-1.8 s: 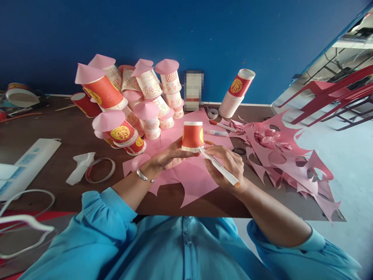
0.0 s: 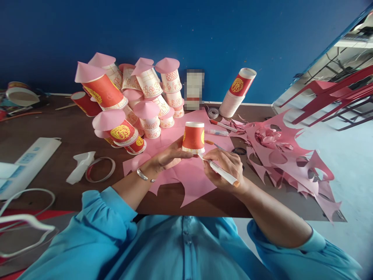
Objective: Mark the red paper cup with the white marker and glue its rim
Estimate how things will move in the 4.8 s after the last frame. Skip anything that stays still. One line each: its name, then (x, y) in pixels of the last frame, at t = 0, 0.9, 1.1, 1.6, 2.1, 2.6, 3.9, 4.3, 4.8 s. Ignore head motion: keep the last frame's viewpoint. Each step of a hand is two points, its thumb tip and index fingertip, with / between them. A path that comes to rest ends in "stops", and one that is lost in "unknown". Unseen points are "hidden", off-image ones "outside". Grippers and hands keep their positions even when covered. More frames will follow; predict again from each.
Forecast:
white glue tube with orange end: (223, 173) (221, 173) (221, 172) (228, 167) (222, 169) stops
left hand: (197, 155)/(203, 139) (199, 159)/(204, 142) (199, 159)/(203, 144) (192, 153)/(197, 144) (194, 154)/(201, 141) (196, 158)/(201, 143) (197, 156)/(204, 137) stops
right hand: (205, 159)/(203, 162) (204, 159)/(203, 164) (205, 159)/(203, 165) (210, 154)/(208, 151) (205, 157)/(201, 154) (203, 160)/(201, 162) stops

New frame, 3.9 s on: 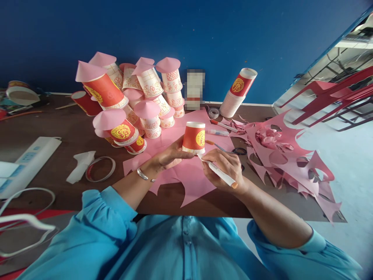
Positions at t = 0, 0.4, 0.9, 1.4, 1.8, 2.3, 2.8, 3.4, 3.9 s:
white glue tube with orange end: (221, 173) (222, 173) (222, 172) (222, 173) (221, 173) (221, 173) (223, 173) (227, 167) (224, 173)
right hand: (204, 160)/(201, 163) (205, 159)/(201, 162) (206, 158)/(202, 162) (205, 159)/(204, 164) (204, 159)/(202, 164) (204, 160)/(202, 164) (206, 159)/(204, 165) (208, 155)/(205, 153) (205, 160)/(201, 160)

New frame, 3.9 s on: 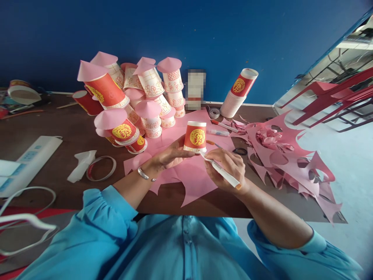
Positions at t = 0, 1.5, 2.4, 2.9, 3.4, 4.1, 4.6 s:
left hand: (198, 157)/(204, 141) (199, 158)/(203, 134) (195, 151)/(202, 133) (197, 155)/(202, 129) (198, 153)/(203, 133) (199, 156)/(205, 135) (200, 159)/(205, 138)

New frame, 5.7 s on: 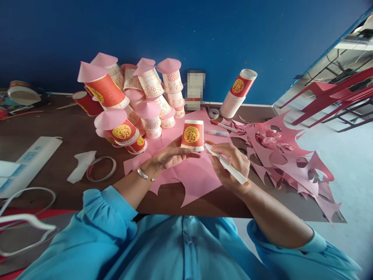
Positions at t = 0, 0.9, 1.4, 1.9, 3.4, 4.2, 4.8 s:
white glue tube with orange end: (231, 168) (228, 174) (222, 175) (223, 173) (222, 173) (232, 171) (224, 168)
left hand: (194, 151)/(200, 132) (199, 157)/(205, 143) (200, 155)/(206, 140) (200, 157)/(204, 142) (201, 158)/(206, 141) (194, 153)/(200, 138) (193, 153)/(200, 139)
right hand: (210, 154)/(208, 153) (206, 160)/(205, 161) (204, 161)/(201, 165) (206, 159)/(204, 164) (206, 160)/(203, 164) (211, 155)/(209, 157) (207, 156)/(204, 151)

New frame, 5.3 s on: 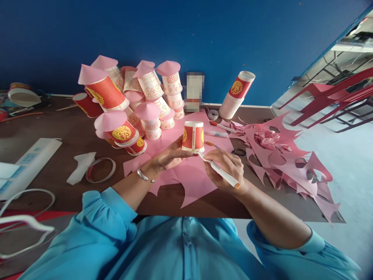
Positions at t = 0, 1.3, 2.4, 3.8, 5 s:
white glue tube with orange end: (223, 173) (222, 172) (227, 171) (230, 167) (222, 174)
left hand: (194, 155)/(196, 147) (197, 155)/(203, 135) (191, 150)/(197, 133) (193, 153)/(199, 132) (199, 159)/(205, 136)
right hand: (205, 160)/(201, 161) (205, 158)/(201, 161) (207, 157)/(205, 159) (209, 153)/(207, 152) (203, 161)/(200, 164)

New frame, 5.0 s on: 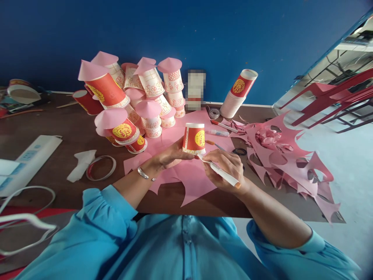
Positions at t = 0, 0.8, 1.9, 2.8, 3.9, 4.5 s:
left hand: (200, 157)/(207, 135) (198, 159)/(203, 136) (189, 155)/(198, 141) (191, 157)/(200, 138) (193, 154)/(202, 138) (196, 156)/(201, 144)
right hand: (204, 160)/(201, 163) (206, 159)/(203, 163) (208, 157)/(207, 161) (209, 157)/(206, 161) (208, 156)/(205, 152) (206, 162)/(204, 166)

